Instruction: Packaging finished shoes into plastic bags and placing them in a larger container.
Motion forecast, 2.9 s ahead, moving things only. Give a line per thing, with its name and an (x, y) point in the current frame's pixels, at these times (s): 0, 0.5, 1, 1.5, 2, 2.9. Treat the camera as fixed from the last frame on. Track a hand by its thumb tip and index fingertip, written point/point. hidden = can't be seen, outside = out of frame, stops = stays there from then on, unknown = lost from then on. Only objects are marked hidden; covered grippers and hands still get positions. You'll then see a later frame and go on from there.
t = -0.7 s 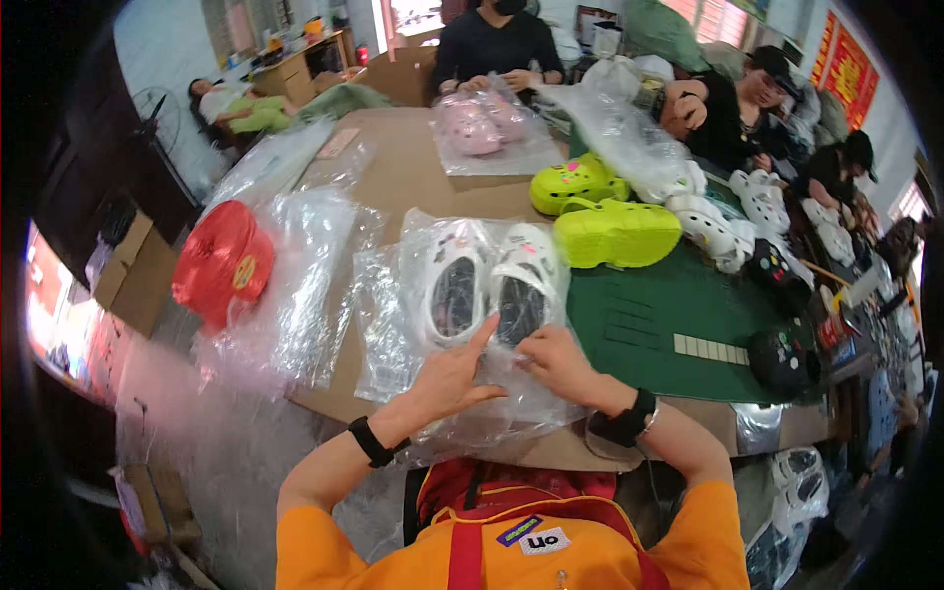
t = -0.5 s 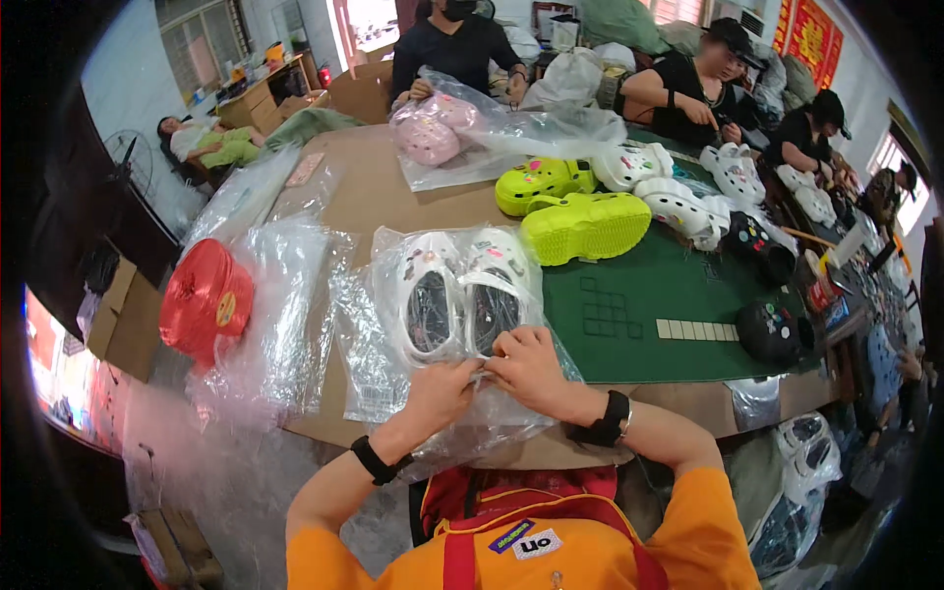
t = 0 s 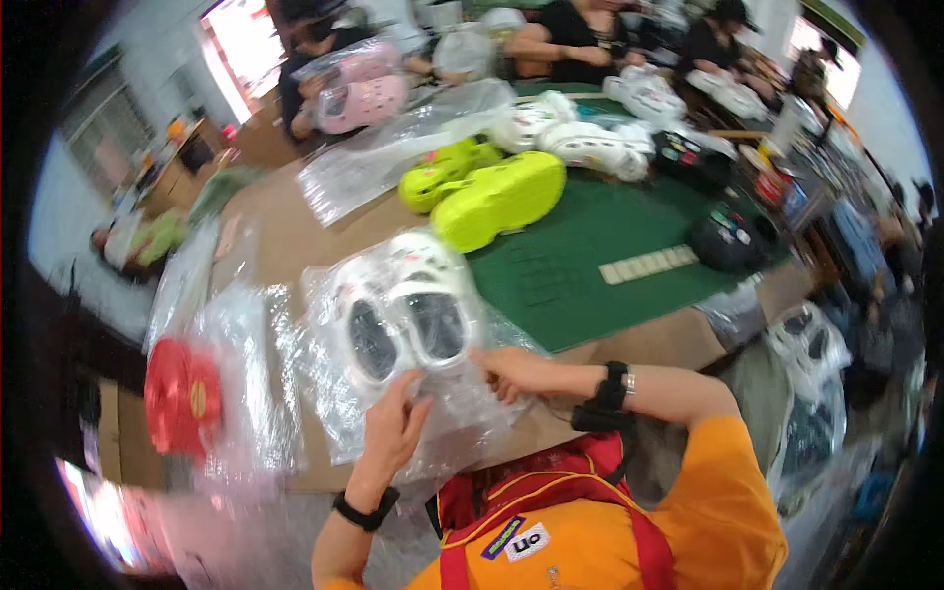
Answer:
pair of white clogs in a clear plastic bag: (407, 310) (406, 318) (403, 317) (433, 334) (426, 343) (367, 232)
left hand: (431, 404)/(415, 372) (422, 397)/(423, 381) (425, 409)/(417, 413) (458, 442)/(451, 442) (479, 461)/(479, 453) (439, 456)/(418, 423)
right hand: (472, 352)/(480, 373) (438, 370)/(423, 391) (407, 362)/(372, 407) (445, 398)/(416, 435) (439, 424)/(433, 443) (391, 302)/(379, 307)

